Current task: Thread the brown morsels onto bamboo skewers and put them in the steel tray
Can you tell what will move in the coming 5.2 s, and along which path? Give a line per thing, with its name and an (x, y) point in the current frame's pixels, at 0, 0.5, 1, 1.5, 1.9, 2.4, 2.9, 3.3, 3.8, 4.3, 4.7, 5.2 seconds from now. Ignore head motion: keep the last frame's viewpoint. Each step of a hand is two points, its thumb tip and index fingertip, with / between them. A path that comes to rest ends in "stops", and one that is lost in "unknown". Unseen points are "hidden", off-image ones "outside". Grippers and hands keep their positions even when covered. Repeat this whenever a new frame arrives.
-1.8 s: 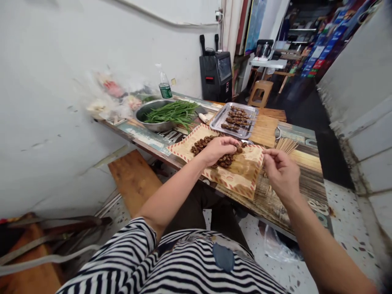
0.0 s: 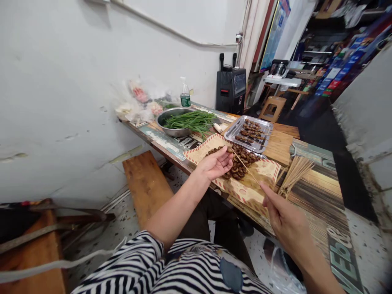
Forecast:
bamboo skewer: (247, 169) (252, 171) (255, 174) (260, 176) (260, 178) (262, 180) (263, 180) (264, 180) (260, 182) (258, 180) (256, 181) (263, 181)
brown morsel: (230, 149) (233, 152) (235, 152) (239, 153) (240, 154) (243, 156) (244, 156) (247, 157) (252, 159) (250, 154) (250, 160) (256, 163)
left hand: (227, 147)/(226, 151) (230, 149)/(230, 151) (231, 150)/(236, 151) (237, 150)/(243, 151) (238, 151)/(246, 152) (240, 152)/(247, 153) (241, 152)/(248, 153) (244, 153)/(247, 153) (251, 156)/(250, 153) (249, 150)/(249, 152) (250, 154)/(249, 153) (256, 158)/(257, 158)
right hand: (268, 202)/(261, 184) (276, 205)/(269, 188) (280, 208)/(272, 190) (287, 213)/(280, 195) (287, 215)/(279, 197) (286, 216)/(278, 198) (289, 219)/(281, 200) (288, 217)/(281, 200) (275, 210)/(264, 202) (267, 203)/(259, 201) (264, 208)/(258, 201) (273, 209)/(268, 202)

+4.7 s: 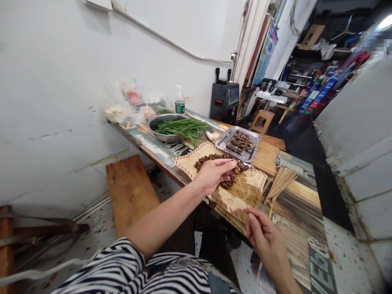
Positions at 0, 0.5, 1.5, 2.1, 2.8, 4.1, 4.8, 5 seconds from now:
bamboo skewer: (243, 190) (249, 191) (247, 193) (247, 191) (250, 188) (270, 196) (259, 193) (249, 188)
brown morsel: (236, 170) (242, 173) (239, 176) (239, 177) (247, 178) (267, 181) (255, 180) (245, 179)
left hand: (237, 164)/(237, 163) (242, 168)/(243, 168) (242, 170)/(244, 170) (241, 172)/(242, 169) (234, 168)/(239, 167) (238, 175)/(233, 179) (228, 160)/(227, 157) (229, 164)/(228, 160)
right hand: (249, 217)/(244, 211) (258, 218)/(253, 211) (252, 212)/(246, 215) (250, 214)/(248, 207) (255, 206)/(249, 202) (275, 217)/(271, 212) (265, 216)/(262, 212) (259, 214)/(257, 207)

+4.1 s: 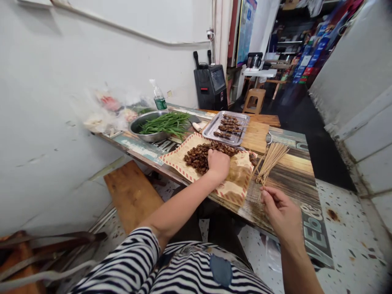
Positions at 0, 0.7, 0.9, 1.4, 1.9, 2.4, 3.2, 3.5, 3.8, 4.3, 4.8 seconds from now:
bamboo skewer: (258, 173) (246, 173) (236, 170) (233, 166) (233, 169) (232, 169) (235, 168) (235, 170) (224, 169) (232, 170) (230, 174)
brown morsel: (253, 159) (241, 161) (231, 161) (229, 159) (229, 161) (229, 163) (231, 161) (230, 162) (218, 163) (229, 164) (228, 170)
brown morsel: hidden (209, 149) (213, 150) (216, 152) (218, 150) (217, 147) (221, 150) (220, 152) (206, 153) (211, 147) (212, 150)
left hand: (227, 160)/(223, 164) (210, 146)/(209, 143) (212, 150)/(212, 147) (215, 149)/(215, 149) (215, 149)/(218, 148) (214, 145)/(217, 146) (219, 152)/(218, 148) (219, 150)/(218, 148) (210, 154)/(206, 148) (213, 152)/(209, 146) (209, 146)/(208, 148)
right hand: (263, 192)/(261, 188) (253, 193)/(251, 190) (247, 192)/(245, 186) (245, 189)/(243, 184) (244, 191)/(241, 185) (245, 193)/(242, 187) (248, 193)/(244, 187) (251, 191)/(243, 185) (245, 192)/(235, 185) (247, 197)/(243, 190) (249, 202)/(245, 193)

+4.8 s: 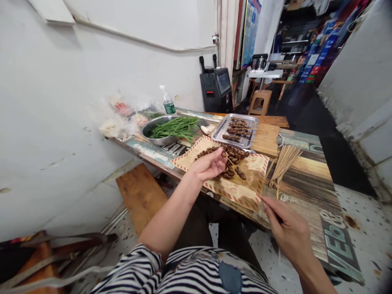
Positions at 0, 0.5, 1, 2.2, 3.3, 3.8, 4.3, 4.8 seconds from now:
bamboo skewer: (244, 179) (247, 180) (249, 179) (253, 181) stops
brown morsel: (241, 175) (243, 175) (246, 174) (248, 175) stops
brown morsel: (224, 154) (226, 155) (228, 154) (231, 155) stops
left hand: (221, 150)/(221, 152) (222, 151)/(223, 153) (225, 150)/(225, 153) (227, 150)/(227, 152) (229, 151)/(230, 151) stops
right hand: (266, 208)/(261, 199) (269, 209)/(263, 199) (273, 211)/(266, 200) (277, 214)/(269, 202) (279, 215)/(272, 204) stops

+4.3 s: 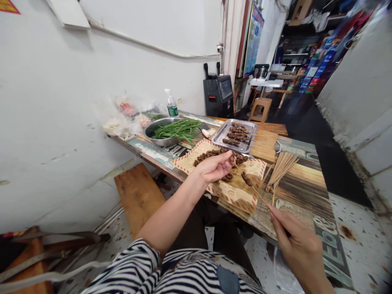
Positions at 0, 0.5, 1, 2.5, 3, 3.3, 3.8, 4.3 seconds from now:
bamboo skewer: (251, 185) (251, 184) (252, 184) (253, 185) (251, 183) (248, 184) (247, 183) (246, 179)
right hand: (274, 218)/(268, 207) (274, 218)/(267, 207) (274, 220)/(268, 208) (276, 221)/(269, 209) (271, 219)/(265, 207) (266, 217)/(261, 207) (262, 214)/(257, 206) (259, 209)/(256, 202)

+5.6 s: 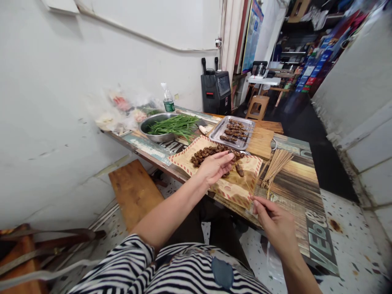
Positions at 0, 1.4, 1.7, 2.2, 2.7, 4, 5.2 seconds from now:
brown morsel: (239, 170) (238, 161) (237, 162) (239, 166) (243, 173) (241, 176) (239, 173)
left hand: (232, 156)/(229, 152) (233, 156)/(232, 154) (236, 158)/(232, 155) (238, 161)/(236, 159) (235, 156)/(234, 155) (230, 154)/(229, 154) (233, 158)/(232, 158)
right hand: (256, 204)/(251, 198) (249, 192)/(245, 188) (248, 193)/(244, 189) (248, 195)/(244, 192) (251, 196)/(247, 192) (250, 199)/(245, 195) (248, 196)/(244, 192)

